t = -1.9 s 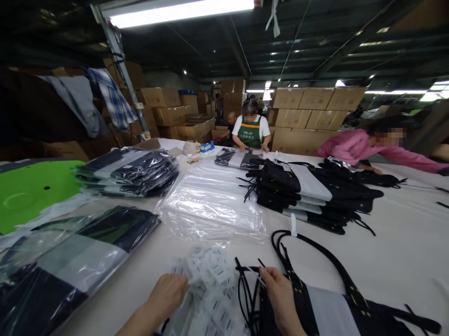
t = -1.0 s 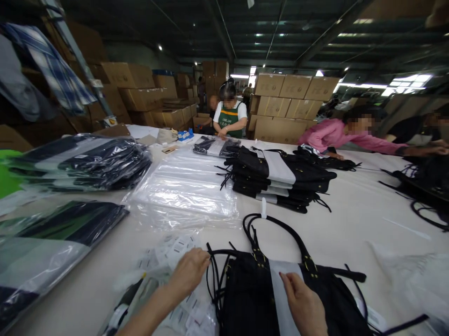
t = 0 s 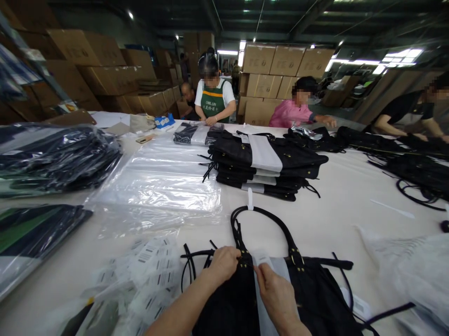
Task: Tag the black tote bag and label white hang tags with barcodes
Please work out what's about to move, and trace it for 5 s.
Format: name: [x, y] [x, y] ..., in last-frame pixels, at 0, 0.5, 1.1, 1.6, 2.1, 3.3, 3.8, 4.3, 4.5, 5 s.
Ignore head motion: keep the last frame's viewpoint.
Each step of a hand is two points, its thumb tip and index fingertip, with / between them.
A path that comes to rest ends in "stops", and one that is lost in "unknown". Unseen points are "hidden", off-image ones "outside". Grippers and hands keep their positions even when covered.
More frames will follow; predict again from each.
grey rectangular hang tag: [264, 265] [263, 288] [261, 321] [256, 314] [255, 311] [249, 305] [251, 294] [249, 284] [248, 284] [241, 284]
left hand: [235, 262]/[240, 266] [229, 260]/[231, 267] [235, 277]/[241, 282] [241, 293]/[243, 288] [249, 285]/[249, 286] [244, 276]/[246, 282] [245, 277]/[251, 279] [244, 275]/[249, 284] [240, 276]/[245, 280] [237, 272]/[240, 278]
right hand: [257, 267]/[259, 277] [275, 294]/[265, 294] [246, 305]/[254, 298] [248, 293]/[249, 278] [249, 288]/[254, 277] [252, 282]/[247, 283] [255, 282]/[250, 286] [251, 276]/[248, 280] [255, 272]/[251, 275] [249, 271]/[247, 276]

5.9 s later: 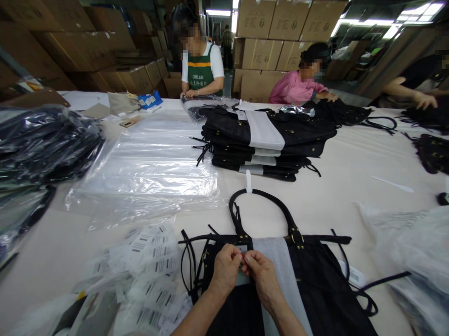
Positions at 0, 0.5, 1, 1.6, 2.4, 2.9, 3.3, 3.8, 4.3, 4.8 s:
grey rectangular hang tag: [241, 265] [241, 265] [241, 266] [242, 264] [242, 265] [243, 265] [228, 276] [236, 306] stops
left hand: [238, 255]/[240, 259] [238, 254]/[240, 258] [237, 258]/[242, 263] [236, 259]/[241, 263] [238, 258]/[242, 265] [236, 260]/[241, 266] [223, 255]/[232, 242] [237, 271]/[239, 253] [238, 275]/[242, 257] [236, 273]/[243, 257]
right hand: [244, 254]/[244, 260] [244, 254]/[244, 260] [245, 256]/[244, 260] [244, 256]/[243, 261] [244, 257]/[242, 264] [243, 281]/[245, 259] [238, 289]/[229, 286] [224, 312]/[226, 316] [368, 285]/[355, 273] [360, 288]/[358, 282]

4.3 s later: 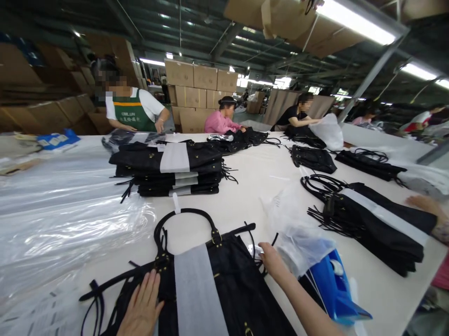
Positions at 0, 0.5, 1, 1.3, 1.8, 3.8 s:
black tote bag with white paper band: [196, 294] [196, 294] [196, 294] [196, 294] [196, 294] [190, 287]
white hang tag in clear sleeve: [256, 251] [260, 254] [278, 252] [282, 244] [271, 246] [282, 257]
left hand: [160, 301]/[160, 278] [159, 299]/[161, 277] [161, 298]/[161, 276] [162, 299]/[163, 275] [182, 284]/[185, 266] [255, 247]/[254, 250]
right hand: [263, 254]/[258, 249] [264, 260]/[263, 255] [288, 254]/[281, 255] [293, 247]/[287, 248] [280, 247]/[275, 249] [286, 261]/[284, 263]

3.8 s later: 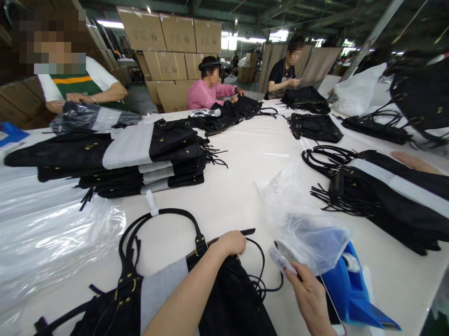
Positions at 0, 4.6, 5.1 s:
black tote bag with white paper band: [172, 303] outside outside
white hang tag in clear sleeve: [282, 260] outside outside
left hand: [248, 246]/[248, 249] outside outside/[147, 327]

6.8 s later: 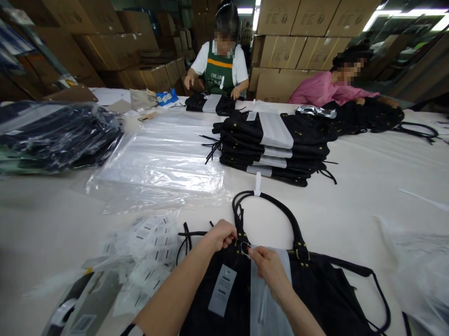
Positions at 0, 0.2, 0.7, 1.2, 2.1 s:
white hang tag in clear sleeve: [263, 303] [259, 299] [244, 296] [260, 278] [234, 269]
left hand: [236, 237]/[234, 234] [235, 240]/[237, 236] [236, 244]/[239, 239] [233, 238]/[233, 238] [222, 259]/[217, 259]
right hand: [249, 247]/[252, 259] [247, 247]/[249, 258] [242, 245]/[242, 255] [242, 246]/[242, 256] [233, 270]/[238, 274]

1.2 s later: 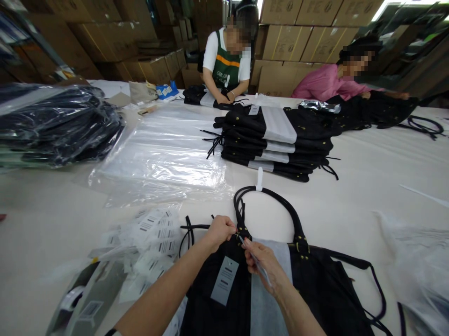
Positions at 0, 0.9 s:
white hang tag in clear sleeve: [261, 269] [236, 260]
left hand: [235, 232]/[235, 231] [224, 250]/[219, 251]
right hand: [244, 238]/[243, 248] [235, 261]/[239, 266]

